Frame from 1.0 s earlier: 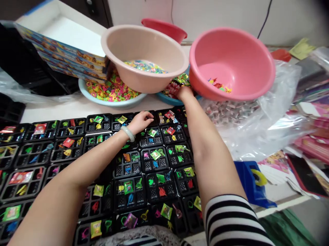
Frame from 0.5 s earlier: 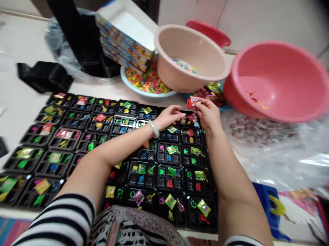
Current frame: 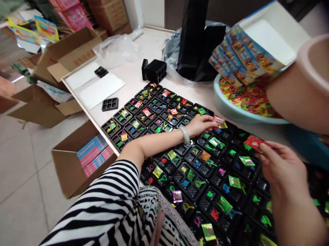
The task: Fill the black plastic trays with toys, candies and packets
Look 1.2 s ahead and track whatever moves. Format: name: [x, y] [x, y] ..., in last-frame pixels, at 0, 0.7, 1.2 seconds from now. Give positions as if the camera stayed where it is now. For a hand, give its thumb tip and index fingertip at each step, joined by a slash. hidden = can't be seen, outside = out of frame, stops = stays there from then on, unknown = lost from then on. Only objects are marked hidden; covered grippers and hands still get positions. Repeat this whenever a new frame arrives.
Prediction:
red candy packet: [218, 121] [157, 104] [163, 103]
red candy packet: [253, 143] [273, 154] outside
left hand: [215, 123]/[216, 124] [159, 96]/[155, 94] [166, 100]/[165, 101]
right hand: [252, 144]/[265, 147] [272, 158]/[283, 156] outside

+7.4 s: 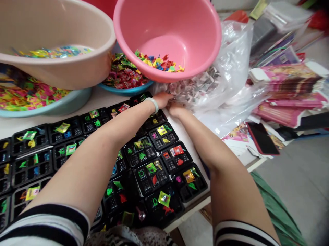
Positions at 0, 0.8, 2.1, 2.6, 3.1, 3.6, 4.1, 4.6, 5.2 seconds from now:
handful of small white packets: hidden hidden [186, 95] [185, 93] [187, 95] [206, 103] [139, 169] outside outside
left hand: [169, 100]/[171, 102] [169, 104]/[171, 101] [184, 110]/[181, 83] [188, 103]/[185, 82] [195, 104]/[192, 81] [212, 115]/[211, 88] [153, 190]/[142, 152] outside outside
right hand: [167, 107]/[169, 102] [207, 113]/[204, 115] [185, 86]/[199, 73] [185, 81]/[186, 81] unknown

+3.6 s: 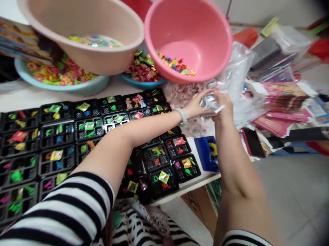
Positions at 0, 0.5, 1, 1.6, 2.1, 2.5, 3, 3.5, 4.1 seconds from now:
handful of small white packets: [211, 103] [153, 142] [63, 208] [66, 204] [20, 199] [19, 179] outside outside outside
left hand: [214, 114]/[217, 91] [162, 160]/[158, 129] [70, 234]/[64, 189] [67, 227]/[67, 191] [11, 230]/[22, 190] [10, 208]/[21, 174] outside outside outside
right hand: [213, 93]/[215, 94] [151, 137]/[156, 127] [44, 208]/[65, 183] [54, 200]/[73, 181] [10, 198]/[35, 177] [16, 177]/[34, 161] outside outside outside

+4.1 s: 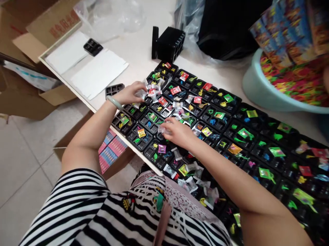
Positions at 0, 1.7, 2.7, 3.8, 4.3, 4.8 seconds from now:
handful of small white packets: [141, 92] hidden [110, 114] [118, 126] [106, 123] [100, 116]
right hand: [165, 134]/[159, 128] [223, 118]/[223, 116] [133, 138]/[137, 135] [134, 131]/[135, 128] [136, 131]/[135, 129] [142, 123]/[146, 123]

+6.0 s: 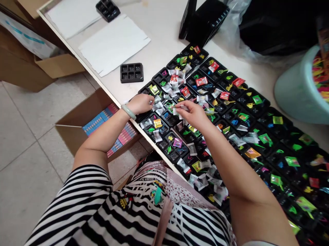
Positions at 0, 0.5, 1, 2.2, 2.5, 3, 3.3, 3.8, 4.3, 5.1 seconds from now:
handful of small white packets: [152, 102] [151, 101] [137, 85] [168, 91] [151, 69] [165, 87] [168, 90] [170, 89] [179, 90] [180, 119]
left hand: [151, 106]/[152, 107] [154, 107]/[153, 107] [142, 92]/[141, 91] [164, 97]/[165, 98] [158, 77]/[157, 78] [165, 91]/[163, 89] [168, 95]/[165, 92] [168, 94]/[165, 91] [177, 95]/[175, 90] [186, 129]/[184, 124]
right hand: [174, 110]/[174, 108] [176, 111]/[173, 109] [174, 117]/[170, 114] [173, 99]/[172, 93] [174, 95]/[172, 93] [177, 90]/[178, 87] [178, 90]/[179, 87] [193, 105]/[188, 100] [191, 117]/[186, 113] [196, 137]/[191, 137]

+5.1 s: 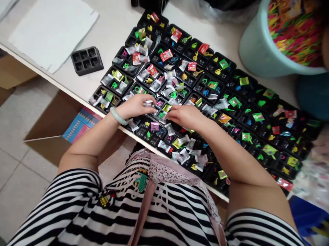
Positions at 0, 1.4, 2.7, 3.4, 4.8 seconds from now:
handful of small white packets: [149, 103] [141, 124] [131, 108] [163, 74] [167, 57]
left hand: [156, 112]/[155, 107] [144, 127]/[143, 128] [142, 111]/[143, 110] [164, 78]/[165, 77] [167, 63]/[167, 63]
right hand: [170, 117]/[167, 119] [175, 129]/[169, 123] [178, 112]/[180, 115] [179, 103]/[178, 97] [196, 76]/[198, 74]

